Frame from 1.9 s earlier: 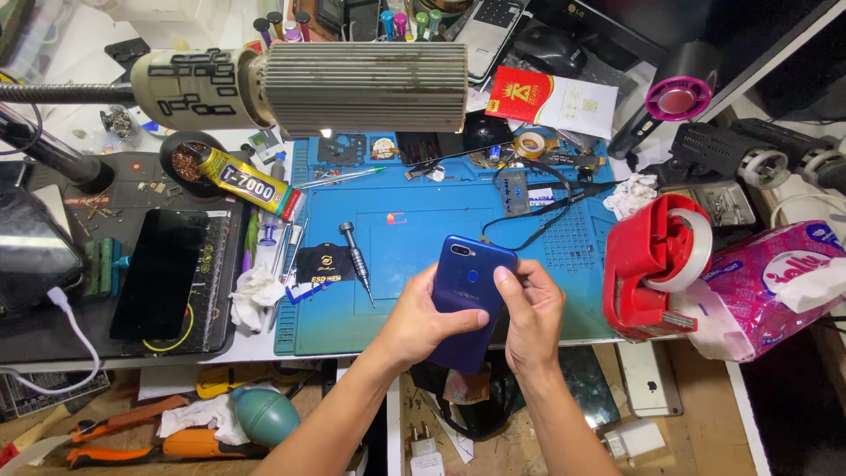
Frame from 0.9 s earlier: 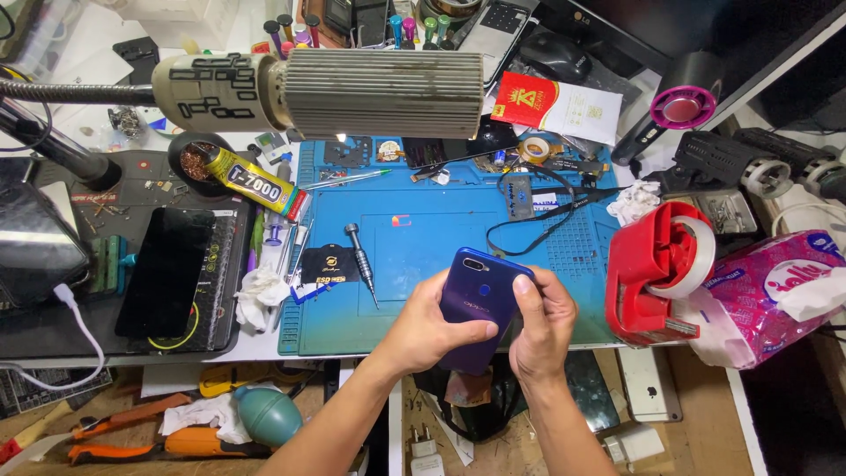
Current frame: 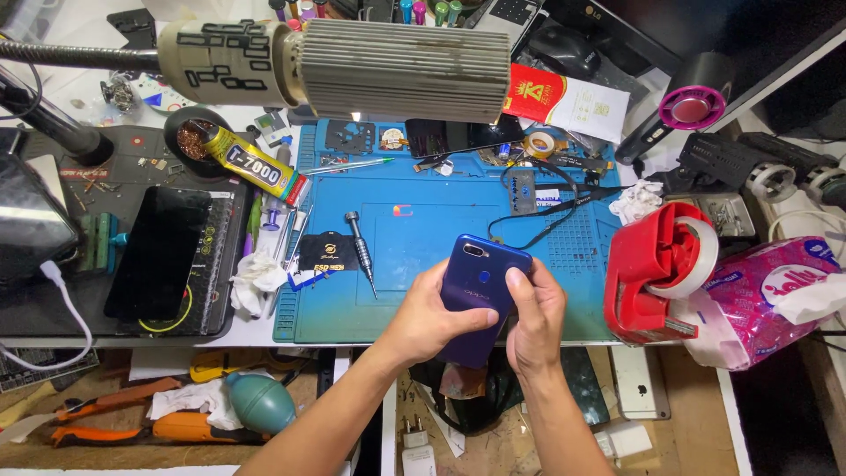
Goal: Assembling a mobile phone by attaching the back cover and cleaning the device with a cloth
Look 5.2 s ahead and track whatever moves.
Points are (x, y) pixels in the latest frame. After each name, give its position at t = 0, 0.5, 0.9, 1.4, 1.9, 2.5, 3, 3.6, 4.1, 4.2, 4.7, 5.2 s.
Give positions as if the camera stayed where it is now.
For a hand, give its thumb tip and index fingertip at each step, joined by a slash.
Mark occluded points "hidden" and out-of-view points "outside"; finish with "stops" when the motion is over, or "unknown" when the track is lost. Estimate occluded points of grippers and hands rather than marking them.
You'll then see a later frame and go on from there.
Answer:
blue smartphone: (477, 300) (462, 285) (465, 285) (463, 288) (471, 296) (465, 295) (464, 292) (455, 301) (449, 307) (447, 308) (432, 314) (421, 330)
left hand: (500, 320)/(491, 285) (491, 301)/(475, 267) (495, 301)/(478, 257) (429, 263)/(452, 239) (429, 282)/(456, 265) (437, 280)/(450, 229) (438, 277)/(449, 224) (423, 258)/(421, 264) (422, 266)/(407, 280) (423, 266)/(406, 280) (429, 268)/(398, 276) (421, 287)/(431, 290)
right hand: (510, 268)/(502, 260) (472, 273)/(474, 270) (478, 272)/(478, 265) (483, 293)/(479, 264) (488, 309)/(487, 281) (488, 290)/(480, 265) (486, 287)/(477, 258) (471, 302)/(467, 267) (463, 315)/(459, 289) (462, 316)/(458, 290) (446, 320)/(438, 300) (433, 333)/(420, 316)

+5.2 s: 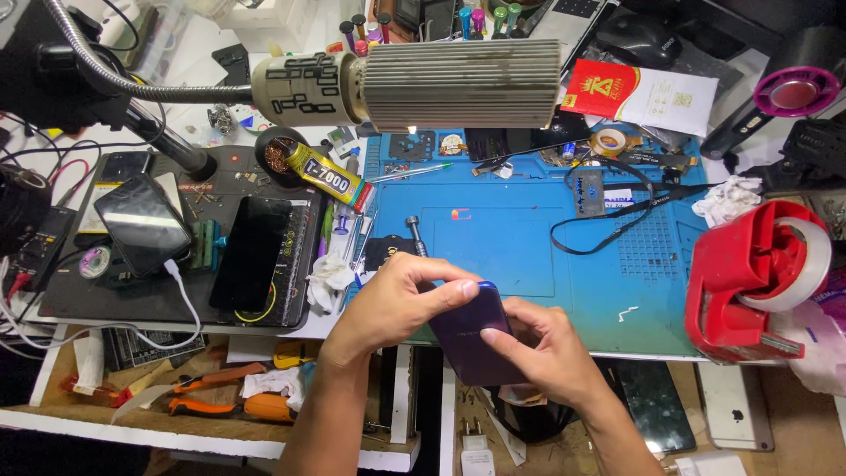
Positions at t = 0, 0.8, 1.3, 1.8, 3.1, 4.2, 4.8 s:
blue smartphone: (473, 332) (489, 359) (520, 246) (592, 290) (579, 296) (537, 315) (510, 325)
left hand: (472, 289)/(484, 292) (472, 281)/(478, 295) (431, 226)/(449, 220) (517, 330)/(527, 305) (490, 336)/(493, 321) (514, 312)/(516, 286) (503, 296)/(502, 266)
right hand: (486, 335)/(474, 318) (490, 343)/(474, 325) (653, 314)/(566, 251) (589, 294)/(573, 265) (569, 310)/(568, 279) (508, 332)/(501, 294) (482, 344)/(475, 305)

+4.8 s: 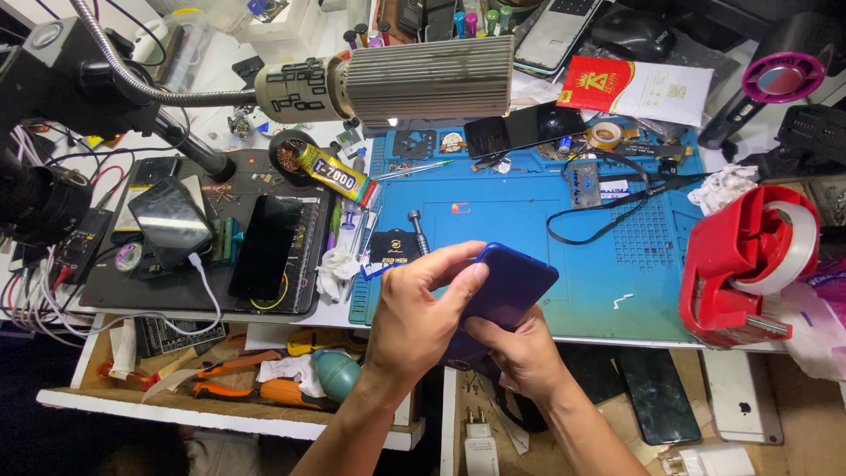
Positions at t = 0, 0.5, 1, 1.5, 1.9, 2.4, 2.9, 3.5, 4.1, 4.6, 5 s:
blue smartphone: (493, 301) (487, 304) (481, 301) (480, 303) (480, 303) (482, 299) (485, 296) (502, 298) (463, 316) (463, 310) (492, 310)
left hand: (481, 271)/(482, 245) (476, 259)/(480, 254) (460, 242)/(463, 246) (464, 241)/(470, 236) (470, 240)/(479, 241) (476, 230)/(480, 237) (490, 221)/(490, 225) (399, 222)/(434, 220) (454, 267)/(462, 263) (463, 246)/(462, 257) (500, 228)/(490, 235)
right hand: (470, 322)/(465, 287) (465, 324)/(459, 295) (473, 308)/(538, 232) (466, 315)/(479, 255) (460, 338)/(490, 243) (459, 334)/(500, 233) (463, 331)/(505, 232) (490, 337)/(539, 236) (454, 353)/(480, 272) (451, 342)/(483, 249) (483, 321)/(516, 233)

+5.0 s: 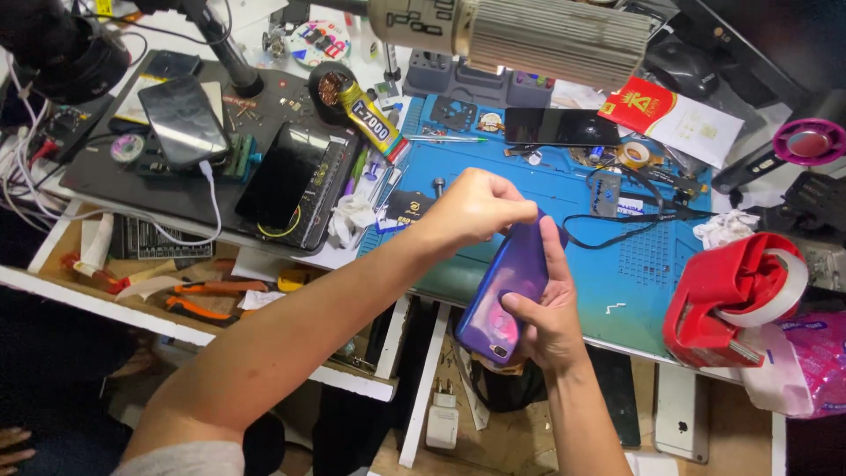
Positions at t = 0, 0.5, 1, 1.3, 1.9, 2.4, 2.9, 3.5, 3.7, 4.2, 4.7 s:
blue smartphone: (512, 288) (516, 286) (530, 265) (555, 240) (547, 265) (558, 269) (541, 276) (540, 274) (539, 278) (524, 283) (487, 296)
white tissue: hidden hidden outside outside outside (448, 321) (467, 329) (467, 317) (466, 315) (469, 302) (472, 246)
left hand: (542, 213)/(526, 218) (552, 215)/(531, 221) (513, 222)/(516, 183) (691, 313)/(692, 283) outside (477, 297)/(460, 269) (474, 348)/(474, 334) (466, 330)/(472, 319) (468, 326)/(474, 312) (472, 320)/(480, 300) (477, 267)/(481, 245)
right hand: (502, 297)/(551, 222) (512, 298)/(558, 220) (527, 270)/(578, 217) (530, 270)/(586, 219) (553, 273)/(585, 218) (557, 279)/(602, 220) (539, 292)/(594, 223) (528, 289)/(592, 224) (521, 294)/(582, 226) (504, 303)/(553, 228) (477, 315)/(504, 237)

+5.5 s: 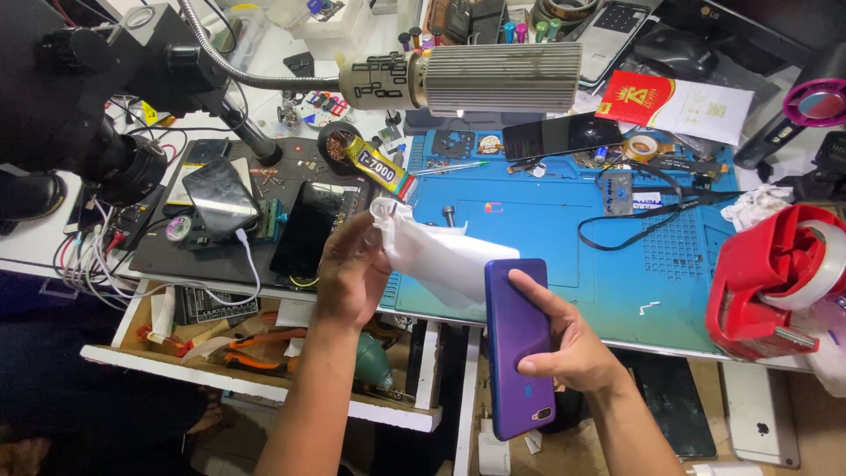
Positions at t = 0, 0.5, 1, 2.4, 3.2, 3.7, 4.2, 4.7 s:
blue smartphone: (520, 346) (571, 320) (569, 316) (497, 345) (537, 314) (553, 288) (583, 290) (587, 279)
white tissue: (436, 254) (487, 275) (477, 283) (462, 254) (500, 249) (490, 329) (472, 315) (478, 283)
left hand: (371, 231)/(385, 208) (471, 258)/(457, 240) (466, 288)/(481, 285) (465, 273)/(525, 263) (501, 263)/(539, 252) (463, 351)/(496, 333) (457, 310)/(447, 245) (455, 269)/(446, 218)
right hand: (519, 376)/(520, 275) (569, 344)/(584, 241) (566, 341)/(578, 242) (490, 377)/(478, 303) (533, 325)/(548, 246) (541, 302)/(570, 230) (589, 308)/(614, 228) (591, 290)/(621, 220)

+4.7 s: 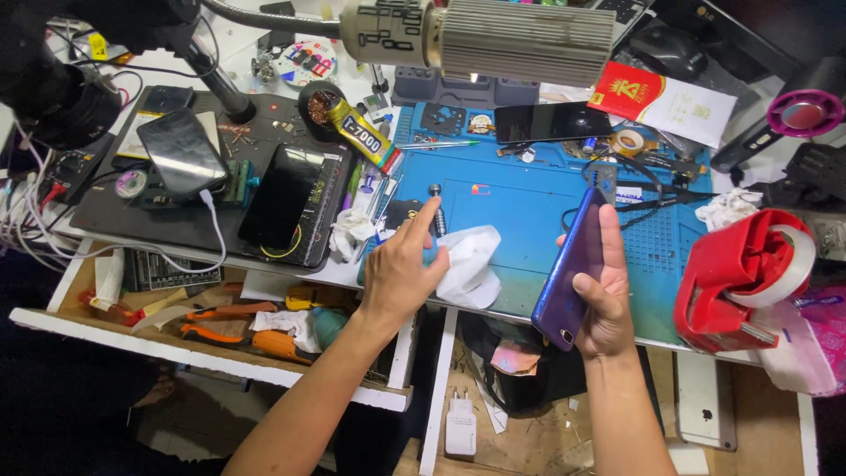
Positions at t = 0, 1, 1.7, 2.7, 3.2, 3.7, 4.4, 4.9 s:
blue smartphone: (572, 268) (570, 265) (564, 265) (551, 263) (555, 270) (555, 271) (571, 263) (577, 263)
white tissue: (465, 266) (450, 257) (444, 249) stops
left hand: (441, 250)/(436, 197) (436, 262)/(449, 214) (480, 284)/(473, 249) (509, 290)/(516, 276) (510, 301)/(517, 286) (510, 303)/(518, 288) (383, 255)/(375, 221) (396, 278)/(398, 251)
right hand: (577, 279)/(610, 211) (568, 272)/(615, 204) (552, 277)/(609, 210) (538, 268)/(575, 216) (547, 272)/(570, 233) (549, 271)/(560, 255) (566, 246)/(582, 244) (575, 246)/(591, 244)

